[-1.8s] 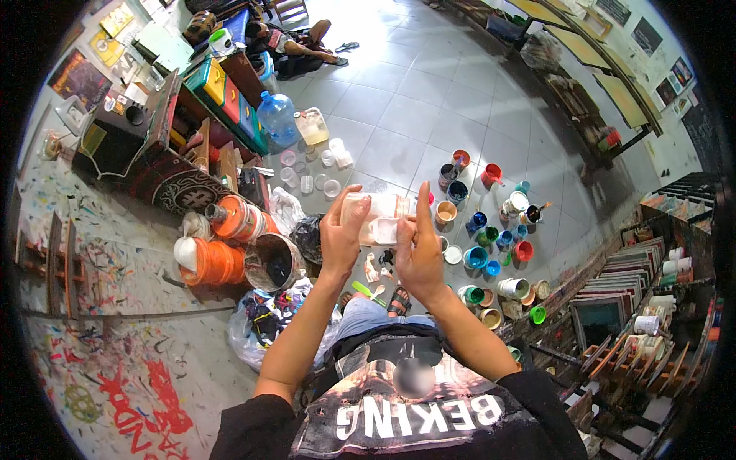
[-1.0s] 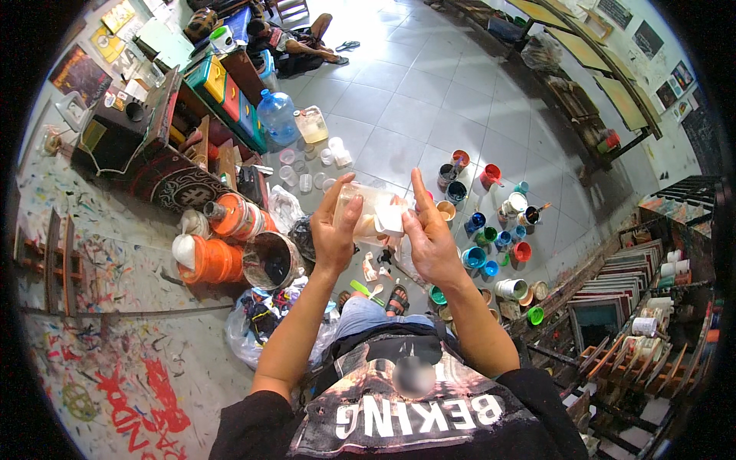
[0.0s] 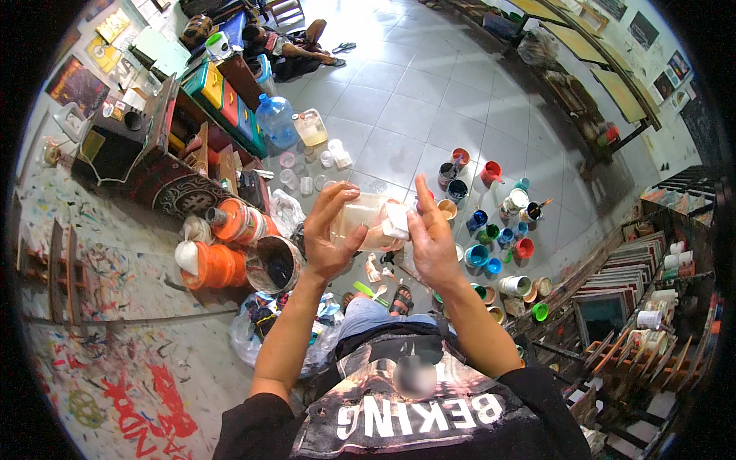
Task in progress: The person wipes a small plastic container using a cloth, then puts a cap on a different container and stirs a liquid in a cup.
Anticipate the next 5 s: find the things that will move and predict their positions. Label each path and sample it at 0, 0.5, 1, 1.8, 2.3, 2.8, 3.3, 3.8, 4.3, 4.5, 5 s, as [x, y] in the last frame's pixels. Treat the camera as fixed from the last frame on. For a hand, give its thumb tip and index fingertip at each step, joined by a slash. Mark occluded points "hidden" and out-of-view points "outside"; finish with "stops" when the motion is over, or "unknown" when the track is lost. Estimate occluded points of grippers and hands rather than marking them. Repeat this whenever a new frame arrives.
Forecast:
stained white cloth scrap: [393, 221] [379, 231] [378, 233] [385, 219] [375, 239] [373, 245] [382, 238] [385, 236] [385, 231] [381, 239] [392, 232]
left hand: [367, 230]/[355, 185] [349, 195]/[352, 182] [353, 199]/[350, 181] [353, 208]/[348, 176] [352, 202]/[358, 191] [353, 203]/[356, 189] [357, 208]/[358, 186] [358, 223]/[355, 186] [361, 207]/[369, 193] [358, 205]/[366, 197] [360, 228]/[362, 193]
right hand: [408, 214]/[425, 175] [391, 232]/[412, 187] [394, 234]/[409, 187] [398, 219]/[414, 174] [386, 239]/[406, 190] [388, 244]/[404, 193] [396, 240]/[409, 191] [402, 236]/[410, 191] [405, 228]/[415, 182] [396, 241]/[407, 194] [406, 228]/[394, 205]

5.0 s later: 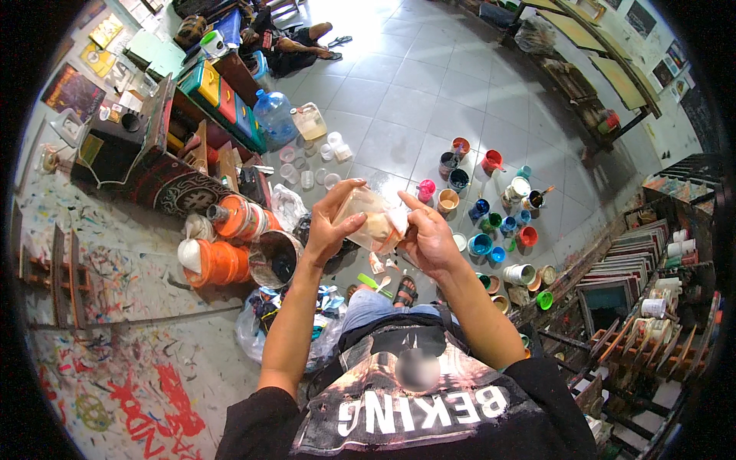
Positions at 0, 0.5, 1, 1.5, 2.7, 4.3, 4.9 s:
clear plastic jar with orange rim: [369, 220] [376, 217] [376, 212] [378, 209] [344, 217] [310, 232] [310, 235]
stained white cloth scrap: [393, 221] [394, 222] [394, 216] [390, 203] [359, 215] [335, 231] [330, 238]
left hand: [361, 217]/[362, 182] [372, 209]/[368, 180] [369, 205]/[363, 180] [363, 198]/[364, 176] [324, 199]/[329, 191] [305, 230]/[297, 197] [300, 226]/[296, 198]
right hand: [407, 216]/[395, 193] [418, 207]/[433, 178] [410, 211]/[426, 178] [404, 197]/[420, 166] [358, 219]/[388, 178] [338, 230]/[351, 190] [332, 236]/[357, 195]

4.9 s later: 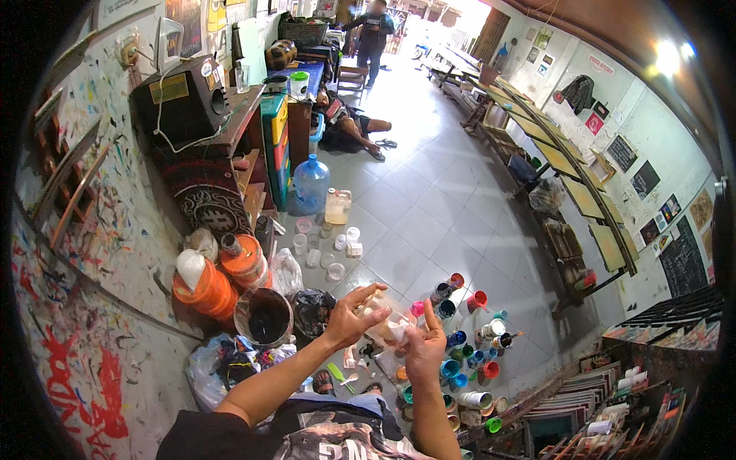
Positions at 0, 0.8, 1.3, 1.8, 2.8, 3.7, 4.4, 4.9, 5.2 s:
clear plastic jar with orange rim: [384, 321] [380, 321] [370, 325] [374, 318] [382, 318] [365, 315] [382, 318] [378, 316] [378, 312]
stained white cloth scrap: [398, 329] [392, 330] [379, 333] [387, 326] [392, 325] [377, 320] [385, 324] [393, 319] [386, 312]
left hand: [386, 312]/[383, 287] [384, 311]/[381, 291] [370, 299]/[375, 299] [376, 315]/[374, 287] [380, 305]/[384, 286] [365, 306]/[365, 283] [379, 294]/[383, 289] [383, 321]/[390, 289] [377, 294]/[377, 280]
right hand: [408, 328]/[428, 303] [403, 327]/[424, 304] [377, 339]/[415, 300] [400, 324]/[427, 300] [398, 326]/[433, 299] [391, 321]/[415, 291] [395, 327]/[426, 294] [411, 312]/[406, 299] [400, 312]/[424, 288]

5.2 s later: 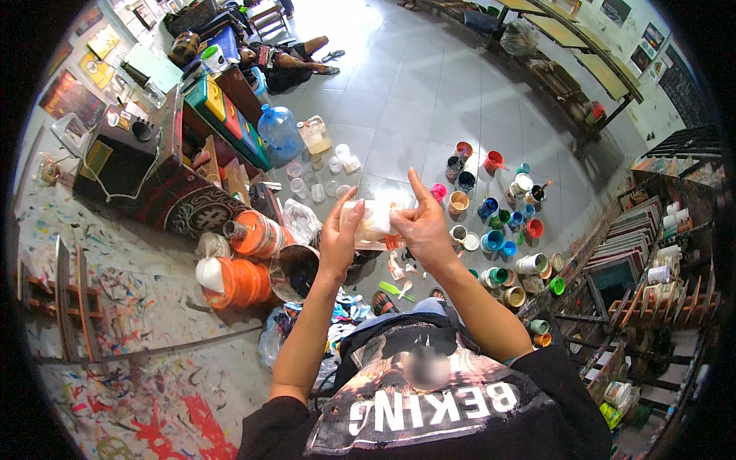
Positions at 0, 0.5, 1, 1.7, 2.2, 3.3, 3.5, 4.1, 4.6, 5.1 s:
clear plastic jar with orange rim: [371, 224] [367, 232] [366, 233] [375, 213] [378, 208] [382, 215] [380, 214] [358, 219] [298, 287] [304, 324]
stained white cloth scrap: [381, 221] [387, 219] [366, 242] [374, 210] [402, 215] [414, 213] [416, 216] [426, 236] [407, 258] [352, 241]
left hand: [361, 207]/[357, 191] [373, 242]/[357, 208] [344, 212]/[358, 209] [374, 217]/[353, 181] [363, 202]/[349, 176] [373, 219]/[351, 184] [371, 216]/[348, 183] [342, 218]/[325, 194] [267, 298]/[272, 281] [277, 335]/[283, 324]
right hand: [393, 215]/[411, 176] [401, 205]/[394, 190] [380, 232]/[391, 181] [410, 192]/[410, 173] [432, 187]/[417, 188] [446, 201]/[442, 179] [445, 195]/[438, 184] [441, 219]/[441, 216] [403, 251]/[407, 243] [355, 238]/[352, 227]

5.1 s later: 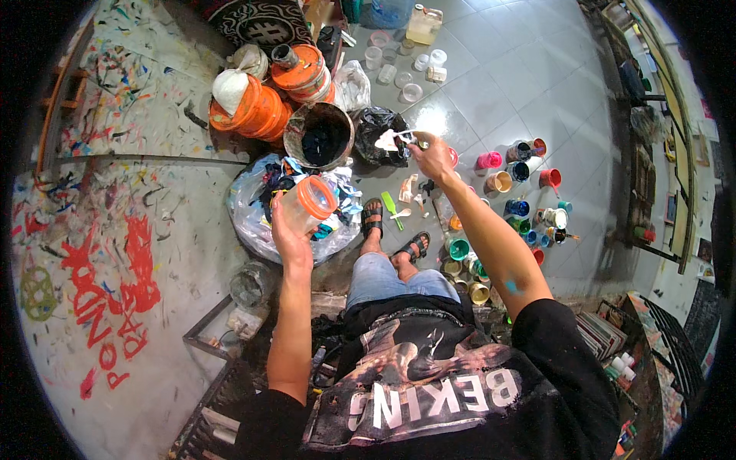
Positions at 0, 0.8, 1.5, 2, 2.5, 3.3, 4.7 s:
clear plastic jar with orange rim: [307, 205] [346, 243] [343, 275] [347, 275] [345, 276] [342, 271] [394, 175]
stained white cloth scrap: [392, 140] [377, 136] [377, 136] [377, 136] [377, 136] [377, 136] hidden
dark cloth strip: hidden hidden hidden hidden hidden [300, 241] [443, 180]
left hand: [271, 203]/[282, 190] [321, 233]/[333, 234] [318, 276]/[330, 270] [323, 282]/[334, 273] [324, 286]/[334, 274] [321, 282]/[330, 268] [375, 172]/[354, 148]
right hand: [410, 146]/[414, 135] [410, 236]/[415, 232] [364, 214]/[366, 214] [319, 227]/[316, 225] [312, 214]/[315, 208] [299, 239]/[302, 234] [459, 187]/[442, 175]

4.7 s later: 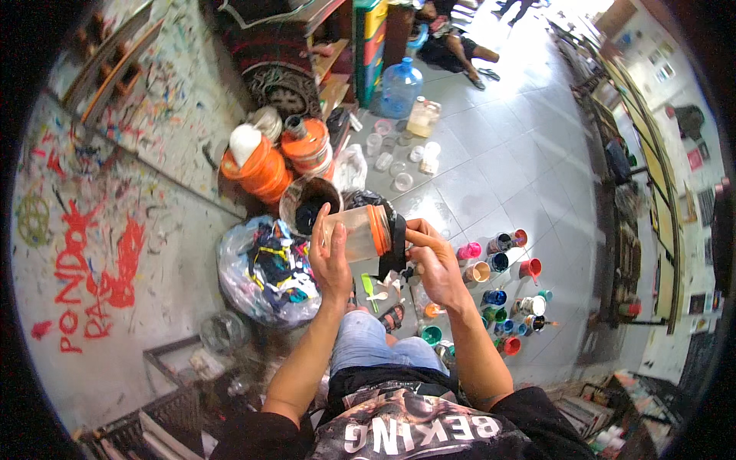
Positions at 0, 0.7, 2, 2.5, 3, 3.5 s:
clear plastic jar with orange rim: [357, 233] [430, 236] [467, 247] [484, 252] [488, 266] [481, 261]
dark cloth strip: [396, 239] [457, 255] [478, 273] [487, 273] [489, 288] [491, 284]
left hand: [339, 226]/[328, 206] [429, 219]/[417, 191] [473, 233]/[467, 208] [487, 261]/[500, 213] [491, 264]/[493, 221] [490, 238]/[483, 217]
right hand: [409, 246]/[396, 235] [460, 259]/[457, 247] [475, 280]/[470, 274] [502, 264]/[490, 258] [495, 286]/[487, 282] [485, 291]/[482, 283]

